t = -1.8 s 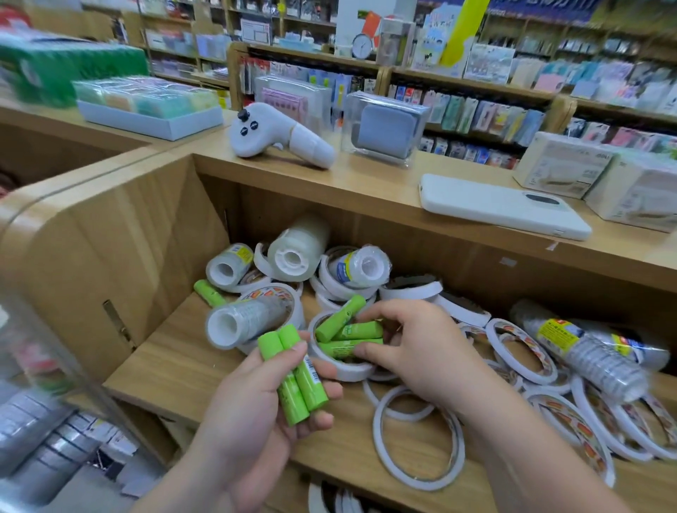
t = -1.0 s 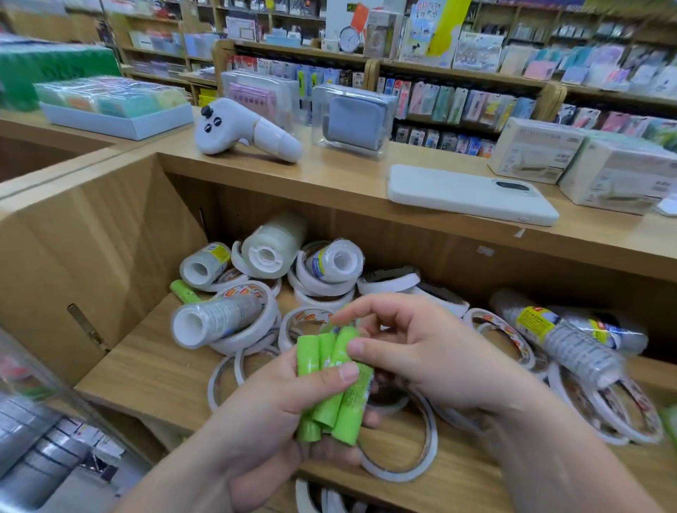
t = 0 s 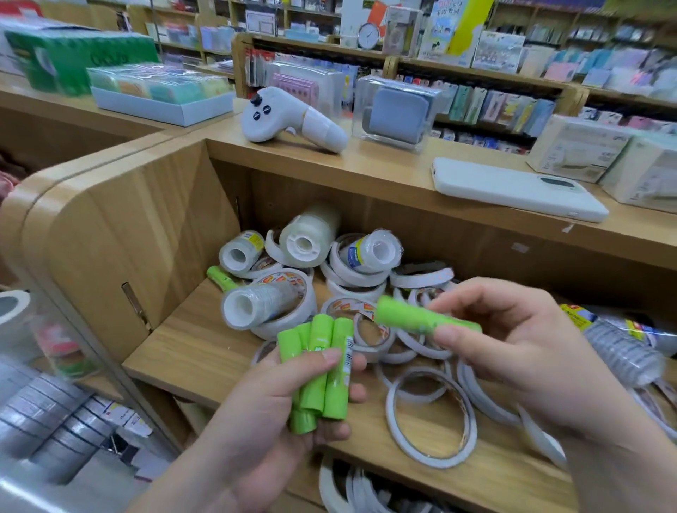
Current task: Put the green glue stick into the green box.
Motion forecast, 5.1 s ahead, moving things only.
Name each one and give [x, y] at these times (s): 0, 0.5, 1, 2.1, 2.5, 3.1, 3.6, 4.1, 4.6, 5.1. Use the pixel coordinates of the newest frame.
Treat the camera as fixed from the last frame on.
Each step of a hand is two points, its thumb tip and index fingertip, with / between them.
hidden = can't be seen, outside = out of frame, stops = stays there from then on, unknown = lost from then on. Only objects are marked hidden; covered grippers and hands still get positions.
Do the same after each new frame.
bunch of green glue sticks: [316, 370] [307, 428] [60, 450] outside [139, 459] outside outside outside outside outside
green glue stick: [221, 279] [221, 279] [221, 279] [209, 326] [291, 425] outside outside outside outside outside
green glue stick: [425, 318] [330, 416] hidden hidden hidden hidden hidden hidden hidden hidden
left hand: [349, 367]/[357, 345] [379, 482]/[360, 382] [110, 471]/[160, 399] outside/[74, 385] outside/[222, 441] outside outside outside outside outside
right hand: [433, 340]/[431, 318] [315, 389]/[330, 356] [199, 380]/[193, 353] [206, 341]/[196, 340] [282, 445]/[295, 430] outside outside outside outside outside

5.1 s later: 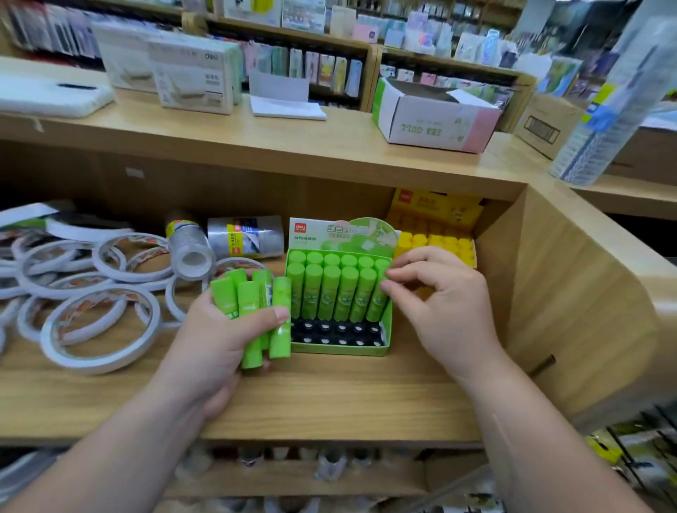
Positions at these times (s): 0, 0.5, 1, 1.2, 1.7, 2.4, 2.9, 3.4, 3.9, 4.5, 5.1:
bunch of green glue sticks: [254, 315] [258, 317] [300, 357] [268, 367] [219, 320] [222, 327] [222, 328] [217, 329] [268, 346] [238, 318] [260, 304]
green glue stick: [379, 296] [379, 299] [382, 282] stops
green glue stick: hidden hidden [329, 370] [329, 337] [283, 359] [294, 293] [287, 302] stops
green glue stick: hidden hidden hidden hidden hidden hidden hidden hidden [290, 351] [321, 322] [336, 343]
left hand: [295, 318]/[274, 288] [299, 320]/[278, 287] [341, 369]/[332, 317] [319, 376]/[305, 322] [267, 321]/[256, 295] [261, 323]/[243, 297] [260, 323]/[245, 301] [265, 327]/[243, 305] [309, 361]/[306, 322] [290, 319]/[277, 287] [324, 316]/[296, 271]
right hand: [384, 284]/[385, 277] [380, 287]/[383, 283] [332, 327]/[331, 317] [343, 304]/[347, 305] [283, 371]/[281, 338] [297, 293]/[304, 264] [300, 283]/[306, 282] [291, 292]/[294, 292] [309, 320]/[308, 302] [345, 334]/[345, 300] [337, 327]/[327, 289]

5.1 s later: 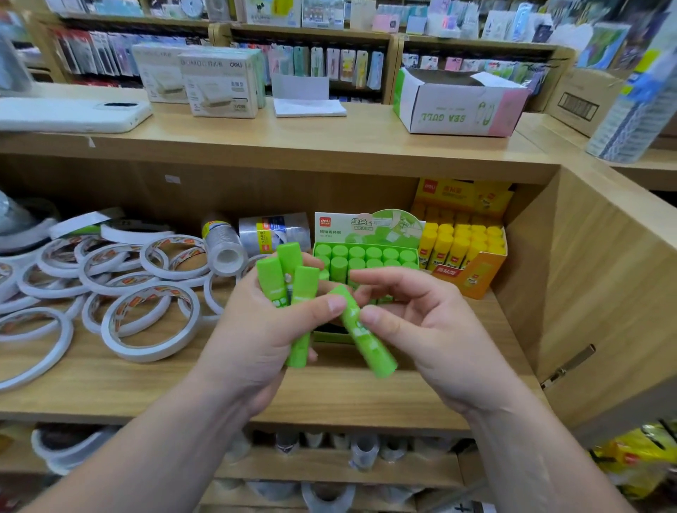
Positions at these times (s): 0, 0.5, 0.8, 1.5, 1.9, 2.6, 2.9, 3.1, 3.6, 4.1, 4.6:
bunch of green glue sticks: [289, 296] [263, 297] [265, 307] [256, 307] [285, 319] [267, 308] [272, 309] [271, 308] [279, 317] [307, 328] [271, 317]
green glue stick: [363, 332] [355, 287] [342, 287] [332, 298] stops
green glue stick: hidden hidden hidden hidden [299, 339] [365, 288] [353, 298] stops
green glue stick: hidden hidden hidden hidden hidden hidden hidden hidden [296, 316] [378, 316] [391, 293]
green glue stick: hidden hidden hidden hidden hidden hidden hidden hidden hidden [307, 328] [271, 317]
left hand: [349, 306]/[322, 264] [314, 299]/[290, 280] [315, 313]/[289, 289] [274, 278]/[277, 286] [316, 310]/[315, 287] [286, 299]/[294, 296] [291, 306]/[298, 298] [286, 309]/[296, 299] [316, 321]/[298, 296] [356, 332]/[352, 315] [270, 290]/[294, 293]
right hand: [363, 317]/[352, 280] [364, 275]/[372, 264] [342, 275]/[351, 267] [334, 282]/[335, 281] [335, 299]/[332, 298] [376, 267]/[380, 259] [361, 280]/[359, 272] [359, 282]/[358, 276] [362, 283]/[357, 273] [413, 295]/[410, 285] [410, 276]/[414, 266]

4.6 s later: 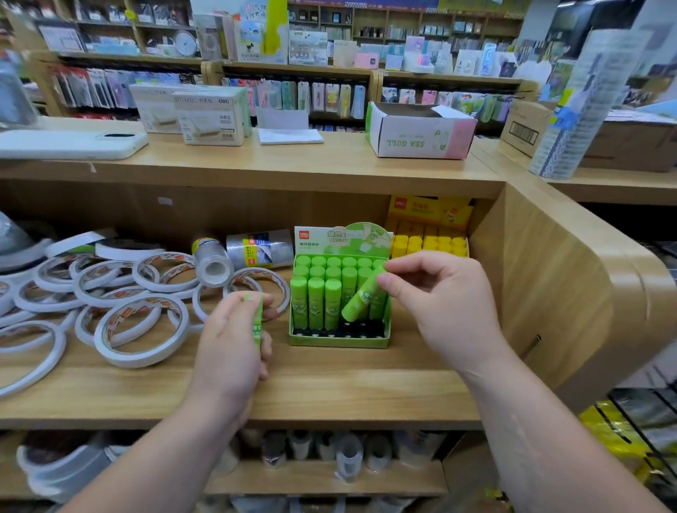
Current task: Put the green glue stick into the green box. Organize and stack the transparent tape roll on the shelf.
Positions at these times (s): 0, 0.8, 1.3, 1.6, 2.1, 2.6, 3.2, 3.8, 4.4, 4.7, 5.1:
green glue stick: [364, 295] [348, 306] stops
green glue stick: [255, 320] [261, 332] [362, 291] [386, 299] [365, 304] [362, 305] [357, 266] stops
green glue stick display box: [341, 288] [341, 288] [341, 288] [341, 288] [341, 288] [341, 288] [343, 286] [327, 263] [331, 256] [329, 257] [342, 257]
yellow glue stick display box: [428, 235] [428, 235] [428, 235] [428, 235] [428, 235] [428, 235] [428, 235] [428, 235] [426, 247] [425, 249] [431, 254]
left hand: [255, 295]/[276, 298] [263, 309]/[272, 290] [362, 299]/[340, 288] [305, 305]/[299, 285] [303, 335]/[294, 324] [303, 335]/[291, 326] [264, 259]/[253, 232] [290, 286]/[270, 284] [315, 296]/[304, 275] [301, 310]/[290, 305] [309, 307]/[301, 306]
right hand: [379, 278]/[382, 269] [347, 292]/[351, 291] [370, 296]/[370, 281] [402, 279]/[405, 271] [370, 288]/[374, 282] [364, 291]/[368, 292] [328, 346]/[369, 264] [332, 304]/[368, 270] [379, 313]/[410, 269] [380, 316]/[410, 276] [383, 329]/[425, 283]

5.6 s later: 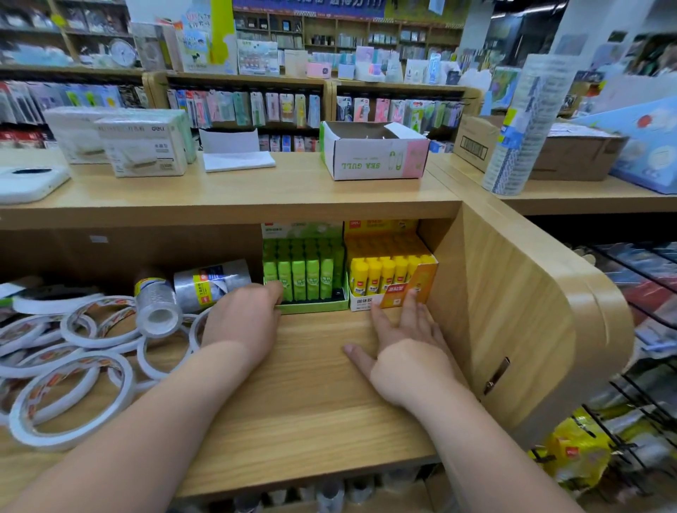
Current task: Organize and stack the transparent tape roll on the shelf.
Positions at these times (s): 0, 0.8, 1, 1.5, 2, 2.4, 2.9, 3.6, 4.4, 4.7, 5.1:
long pack of transparent tape rolls: [157, 306] [151, 304] [145, 306] [49, 306] outside outside outside outside outside outside [203, 288]
short wide pack of transparent tape rolls: [212, 286] [212, 286] [212, 286] [212, 286] [212, 286] [212, 286] [212, 286] [200, 301] [151, 278] stops
white double-sided tape ring: [211, 334] [214, 331] [215, 332] [169, 346] [76, 350] [30, 354] [48, 338] [63, 337] [78, 337] stops
white double-sided tape ring: [72, 400] [72, 400] [72, 400] [72, 400] outside outside outside hidden hidden hidden outside
left hand: [273, 305]/[273, 302] [166, 337]/[159, 290] [163, 346]/[141, 303] [36, 342]/[35, 286] outside outside outside outside outside outside [203, 307]/[194, 284]
right hand: [346, 340]/[375, 295] [191, 356]/[209, 300] [175, 385]/[206, 312] [129, 382]/[169, 323] [44, 388]/[90, 323] outside/[35, 336] outside/[21, 327] [201, 322]/[223, 282] [146, 297]/[186, 272] [119, 297]/[140, 307] [197, 332]/[210, 320]

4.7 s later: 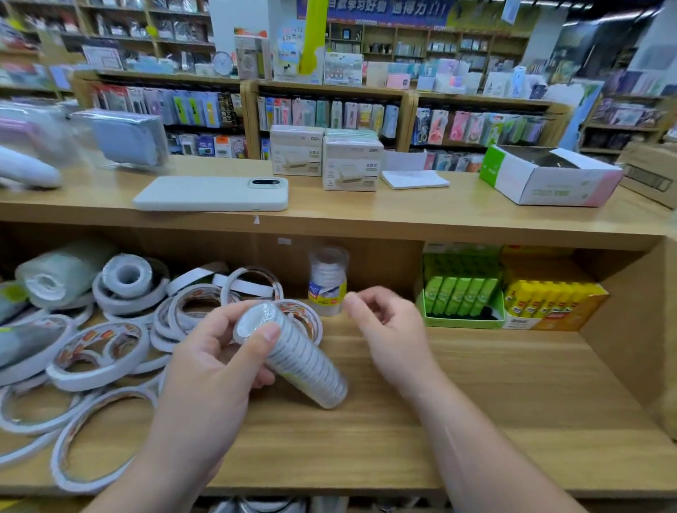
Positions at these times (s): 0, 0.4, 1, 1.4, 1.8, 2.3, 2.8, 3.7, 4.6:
long pack of transparent tape rolls: [293, 355] [404, 299] [401, 267] [394, 268] stops
medium pack of transparent tape rolls: [30, 341] [30, 341] [30, 341] [30, 341] [30, 341] outside outside [365, 292] [362, 277]
left hand: [276, 319]/[272, 309] [403, 316]/[394, 293] [402, 276]/[378, 281] [396, 289]/[366, 284] [251, 392]/[222, 366] [11, 354]/outside outside [329, 291]/[296, 262] [358, 283]/[316, 287]
right hand: [341, 301]/[348, 310] [391, 337]/[393, 327] [427, 357]/[412, 324] [425, 360]/[412, 327] [300, 388]/[300, 344] [156, 394]/[207, 312] [147, 371]/[207, 313] [354, 302]/[371, 286] [369, 313]/[379, 285]

